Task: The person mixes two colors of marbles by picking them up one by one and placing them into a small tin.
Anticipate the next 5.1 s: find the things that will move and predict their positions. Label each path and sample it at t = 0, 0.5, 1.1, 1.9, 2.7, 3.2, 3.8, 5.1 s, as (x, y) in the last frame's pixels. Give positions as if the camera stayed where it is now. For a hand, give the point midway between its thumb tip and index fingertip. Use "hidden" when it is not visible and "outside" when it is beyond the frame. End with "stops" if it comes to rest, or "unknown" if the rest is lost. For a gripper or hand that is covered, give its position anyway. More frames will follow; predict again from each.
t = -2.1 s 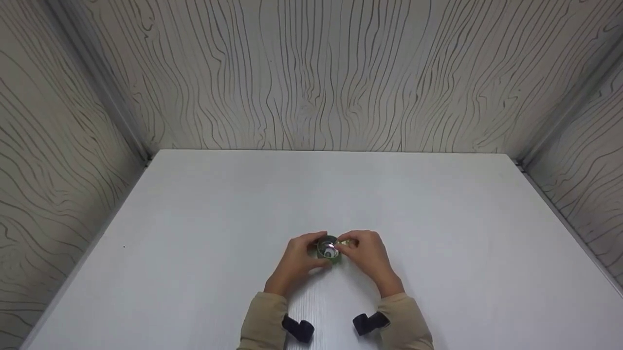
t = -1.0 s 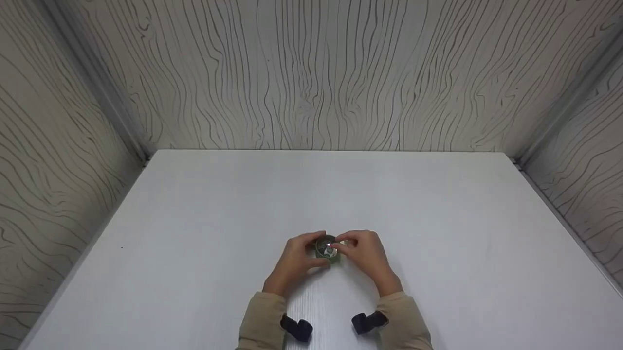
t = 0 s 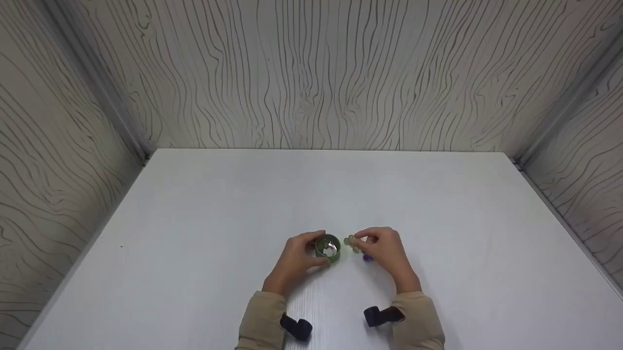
blue glass marble: (367, 258) (367, 258) (367, 258) (366, 258) (365, 258) (365, 258) (364, 256) (352, 247)
right hand: (359, 249) (368, 250) (374, 261) (374, 266) (372, 269) (372, 271) (369, 268) (360, 256)

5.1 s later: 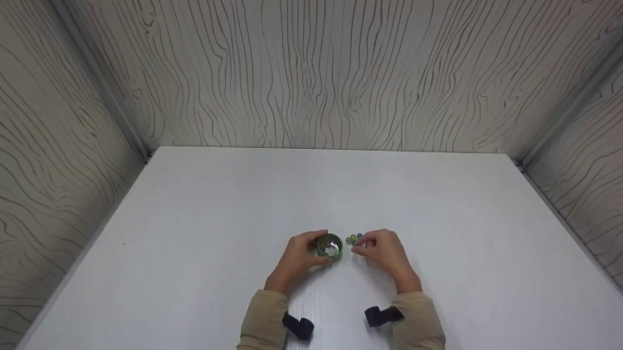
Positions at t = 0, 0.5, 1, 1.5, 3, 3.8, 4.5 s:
blue glass marble: (353, 247) (349, 242) (343, 239) (338, 242) (327, 251) stops
right hand: (361, 256) (358, 250) (350, 248) (345, 250) (346, 251) (361, 246) (373, 247)

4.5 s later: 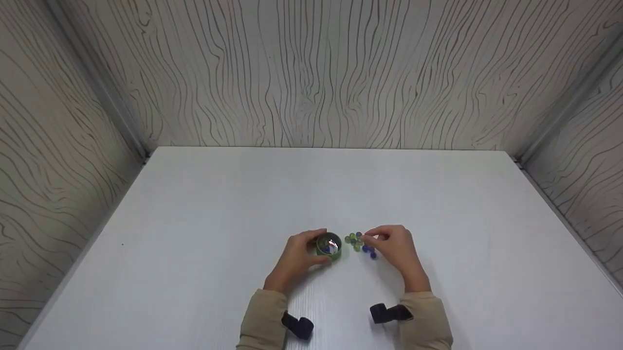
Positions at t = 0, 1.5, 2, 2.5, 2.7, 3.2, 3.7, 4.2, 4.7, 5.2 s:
blue glass marble: (373, 256) (372, 256) (372, 257) (373, 257) (373, 257) (371, 256) (368, 252) (362, 247) (357, 243) (348, 238)
right hand: (372, 246) (383, 265) (383, 267) (383, 268) (383, 269) (382, 266) (378, 263) (372, 257) (366, 252) (356, 249)

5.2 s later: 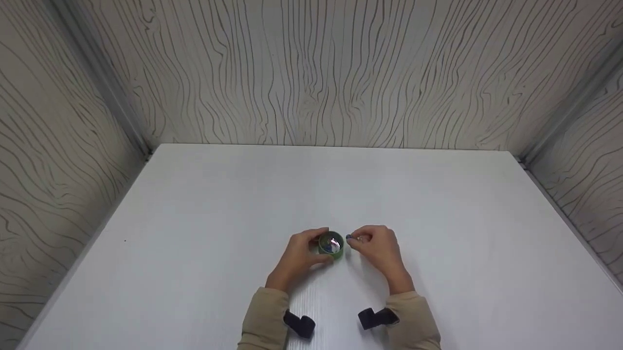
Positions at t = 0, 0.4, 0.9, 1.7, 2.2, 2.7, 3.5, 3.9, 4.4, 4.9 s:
blue glass marble: (349, 237) (345, 237) (342, 237) (339, 239) (332, 250) (332, 250) hidden hidden hidden hidden
right hand: (357, 248) (353, 246) (350, 247) (348, 249) (351, 249) (356, 246) (362, 244) (367, 243) (373, 245) (379, 248)

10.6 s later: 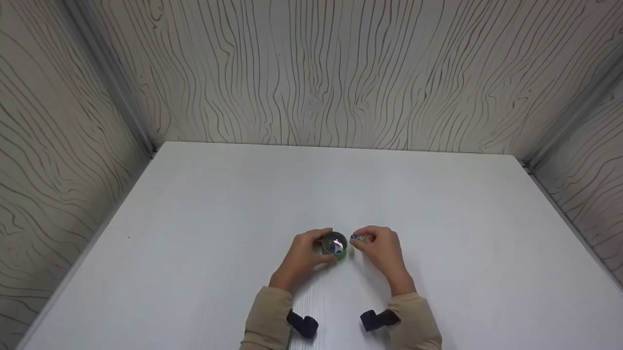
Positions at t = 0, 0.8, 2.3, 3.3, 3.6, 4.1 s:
blue glass marble: (354, 236) (348, 238) (338, 248) hidden hidden hidden
right hand: (360, 247) (354, 248) (352, 249) (368, 244) (370, 244) (375, 251)

